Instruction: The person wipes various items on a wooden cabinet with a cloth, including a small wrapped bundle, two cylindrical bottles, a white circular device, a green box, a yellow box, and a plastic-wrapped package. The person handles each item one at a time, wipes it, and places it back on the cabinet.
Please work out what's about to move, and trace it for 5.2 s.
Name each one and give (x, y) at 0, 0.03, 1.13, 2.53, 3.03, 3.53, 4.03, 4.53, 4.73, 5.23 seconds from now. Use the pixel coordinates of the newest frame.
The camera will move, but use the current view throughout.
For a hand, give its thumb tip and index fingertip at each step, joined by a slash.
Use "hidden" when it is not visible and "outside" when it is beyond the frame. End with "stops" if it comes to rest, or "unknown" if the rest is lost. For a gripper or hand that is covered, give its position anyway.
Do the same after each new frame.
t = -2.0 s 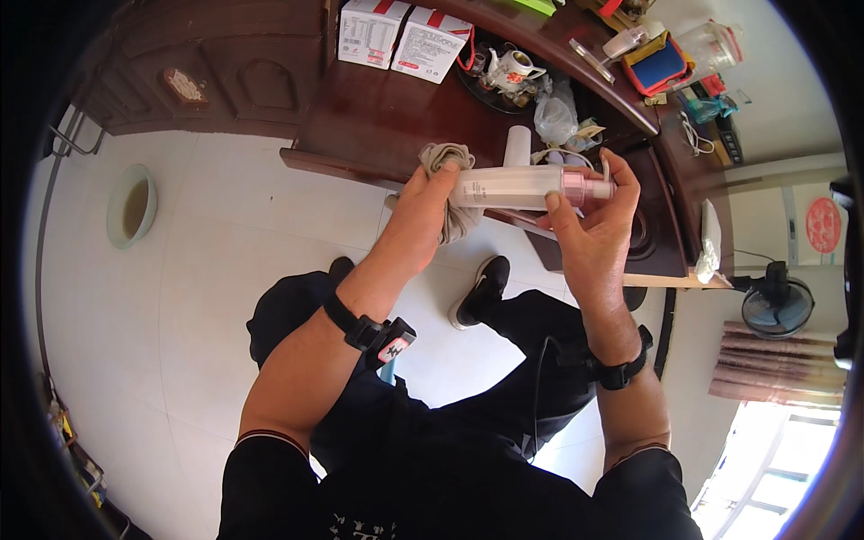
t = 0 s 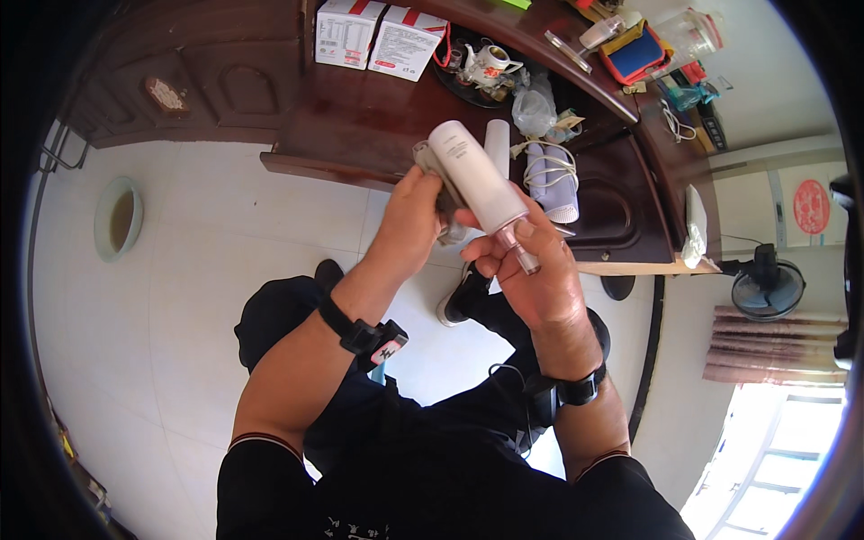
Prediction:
beige cleaning cloth: (439, 189) (439, 189) (469, 198) (455, 250) (449, 244) (452, 253) (448, 244) (450, 244) (449, 240) (444, 237)
white bottle with pink pump: (482, 189) (479, 188) (468, 233) (461, 214) (453, 207) (454, 207) (439, 197) (436, 193) (427, 184) (432, 186)
left hand: (433, 166)/(455, 160) (428, 164)/(455, 158) (436, 158)/(493, 179) (475, 199)/(492, 208) (455, 182)/(486, 193) (465, 191)/(491, 207) (442, 173)/(476, 189) (442, 173)/(475, 186) (439, 174)/(476, 192) (433, 168)/(467, 172)
right hand: (526, 220)/(491, 181) (527, 222)/(490, 182) (548, 268)/(471, 236) (480, 269)/(490, 211) (463, 261)/(492, 215) (468, 256)/(493, 208) (478, 263)/(500, 209) (482, 244)/(493, 206) (484, 229)/(480, 204) (504, 229)/(491, 214)

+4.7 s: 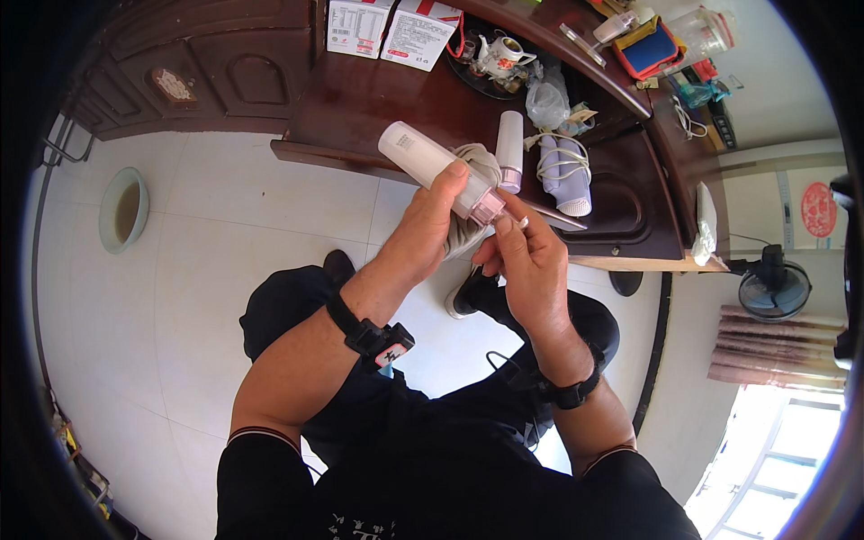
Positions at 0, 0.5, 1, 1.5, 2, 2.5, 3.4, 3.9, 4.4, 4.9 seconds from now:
beige cleaning cloth: (464, 229) (459, 227) (534, 264) (487, 308) (516, 296) (515, 292) (500, 255) (524, 295) (522, 289) (522, 285)
white bottle with pink pump: (443, 173) (447, 175) (501, 244) (515, 253) (550, 228) (550, 229) (535, 200) (510, 134) (490, 132) (480, 134)
left hand: (455, 163)/(492, 182) (449, 156)/(482, 162) (504, 215)/(540, 251) (514, 223)/(540, 275) (525, 252)/(521, 290) (524, 258)/(521, 275) (491, 197)/(523, 237) (531, 297)/(513, 302) (533, 306)/(510, 297) (529, 307)/(508, 293)
right hand: (500, 219)/(496, 195) (520, 220)/(506, 205) (538, 170)/(506, 171) (507, 183)/(492, 178) (574, 167)/(561, 168) (572, 174)/(563, 178) (555, 159)/(537, 167) (509, 98)/(526, 109) (481, 105)/(510, 92) (465, 115)/(491, 97)

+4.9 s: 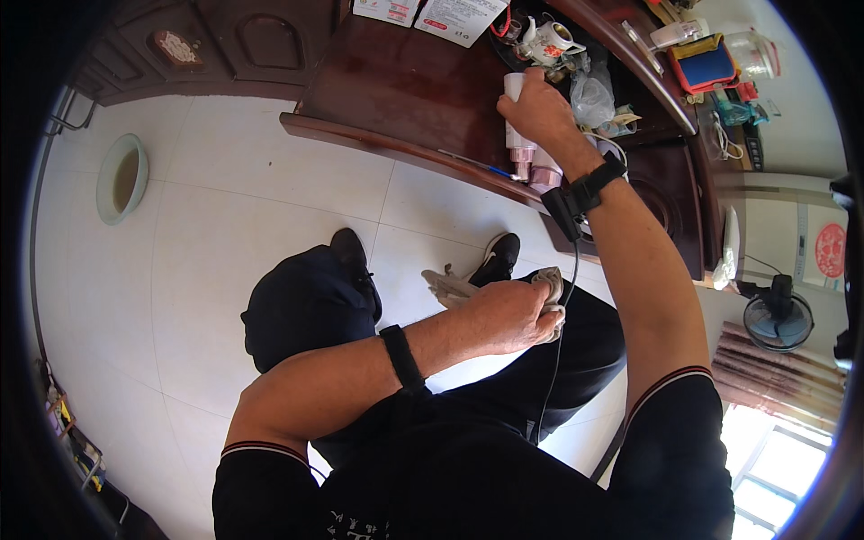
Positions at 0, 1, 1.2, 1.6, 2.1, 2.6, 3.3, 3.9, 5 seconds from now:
left hand: (554, 322)/(532, 304) (549, 324)/(529, 302) (550, 324)/(530, 301) (549, 325)/(530, 303) (546, 326)/(530, 301) (545, 327)/(528, 307) (540, 325)/(527, 303) (538, 320)/(521, 300) (531, 320)/(519, 298)
right hand: (504, 100)/(533, 84) (510, 97)/(538, 86) (515, 96)/(545, 84) (517, 108)/(528, 81) (525, 106)/(543, 86) (536, 131)/(563, 109) (528, 131)/(555, 111) (534, 140)/(559, 121) (537, 148)/(551, 128)

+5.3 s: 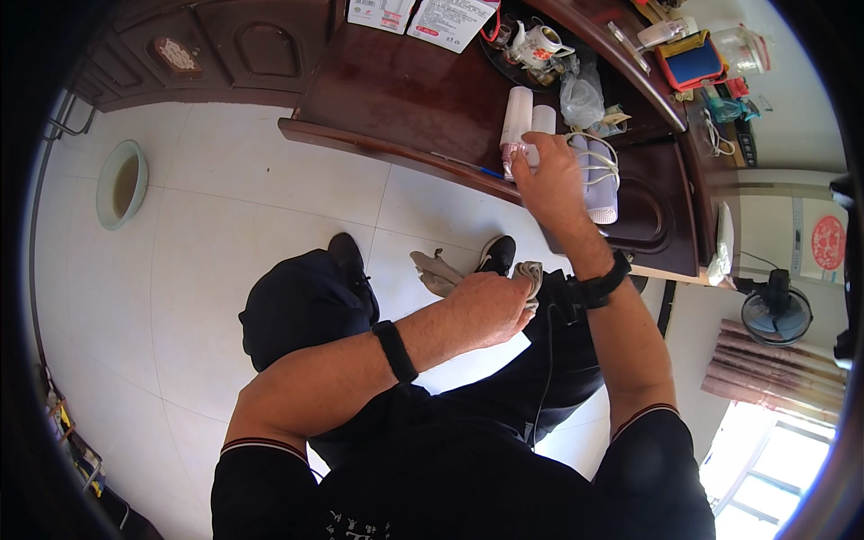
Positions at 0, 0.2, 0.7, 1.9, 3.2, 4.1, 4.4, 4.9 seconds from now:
beige cleaning cloth: (528, 283) (528, 284) (524, 284) (518, 301) (544, 245) (536, 216) (536, 228) (527, 211)
left hand: (524, 317)/(513, 296) (523, 319)/(512, 297) (517, 320)/(508, 298) (517, 329)/(508, 314) (551, 249)/(529, 241) (541, 225)/(521, 215) (542, 236)/(525, 220) (531, 230)/(516, 217)
right hand: (517, 154)/(528, 139) (515, 155)/(524, 144) (512, 157)/(519, 143) (501, 163)/(506, 146) (608, 140)/(614, 125) (569, 124)/(579, 101) (596, 52)/(605, 34) outside

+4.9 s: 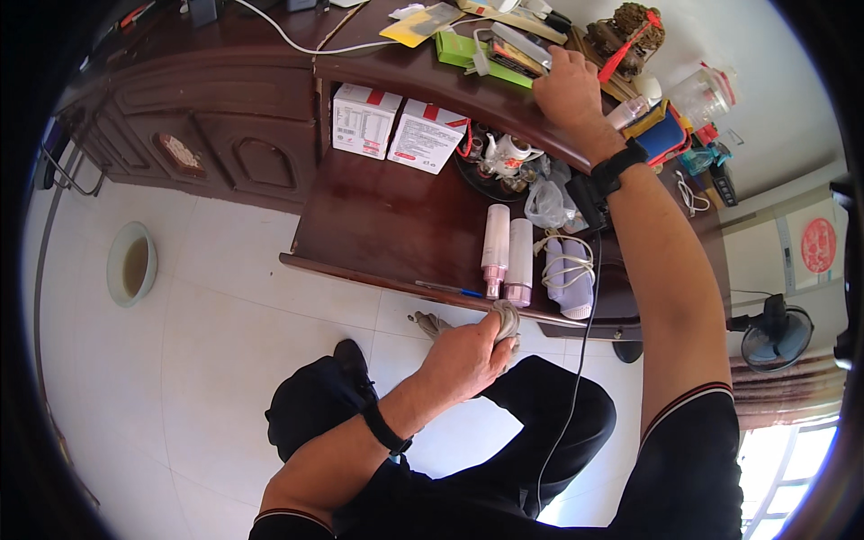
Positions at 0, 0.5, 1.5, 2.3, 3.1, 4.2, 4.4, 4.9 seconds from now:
beige cleaning cloth: (504, 327) (494, 326) (482, 319) (490, 476) (519, 480) (505, 463) (539, 478) (554, 445)
round white kettle base with cord: (521, 46) (524, 45) (714, 107) (564, 433) (573, 477) (641, 478) (652, 441) (620, 418)
left hand: (508, 343)/(494, 333) (500, 343)/(485, 330) (490, 296)/(480, 280) (488, 407)/(527, 391) (557, 466)/(553, 432) (528, 424)/(537, 411) (548, 461)/(555, 455) (560, 412)/(569, 407)
right hand: (543, 73)/(551, 49) (557, 69)/(558, 57) (745, 112)/(744, 82) (619, 437)/(638, 435) (600, 469)/(588, 449) (664, 462)/(650, 435) (671, 427)/(657, 409) (625, 422)/(628, 401)

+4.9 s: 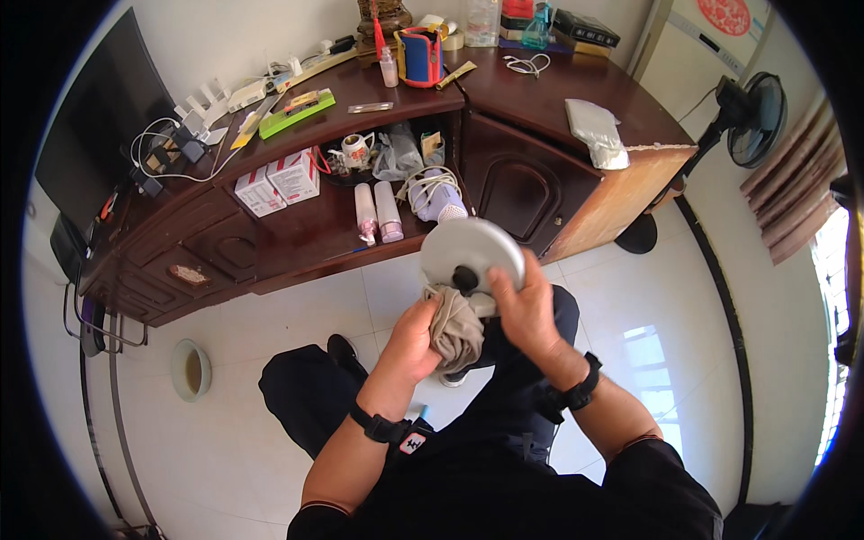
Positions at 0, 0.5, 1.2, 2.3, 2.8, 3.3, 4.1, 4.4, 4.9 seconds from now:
beige cleaning cloth: (456, 328) (458, 309) (460, 303) (400, 324) (402, 304) (358, 235) (322, 252) (328, 250) (278, 235)
round white kettle base with cord: (471, 265) (466, 271) (480, 275) (539, 72) (534, 94) (507, 91) stops
long green box stacked with small yellow box: (297, 112) (297, 112) (297, 112) (297, 112) (297, 112) (297, 112) (307, 106) (308, 113) (299, 148)
left hand: (429, 291)/(451, 287) (445, 280)/(452, 280) (462, 278)/(441, 273) (398, 314)/(404, 312) (402, 297)/(403, 297) (354, 225)/(363, 222) (324, 255)/(323, 260) (329, 257)/(328, 259) (273, 232)/(282, 229)
right hand: (492, 267)/(501, 251) (478, 286)/(493, 265) (496, 271)/(493, 260) (554, 67)/(561, 67) (552, 90)/(564, 80) (409, 101)/(400, 78) (316, 113)/(321, 77) (323, 115)/(321, 89) (327, 163)/(318, 129)

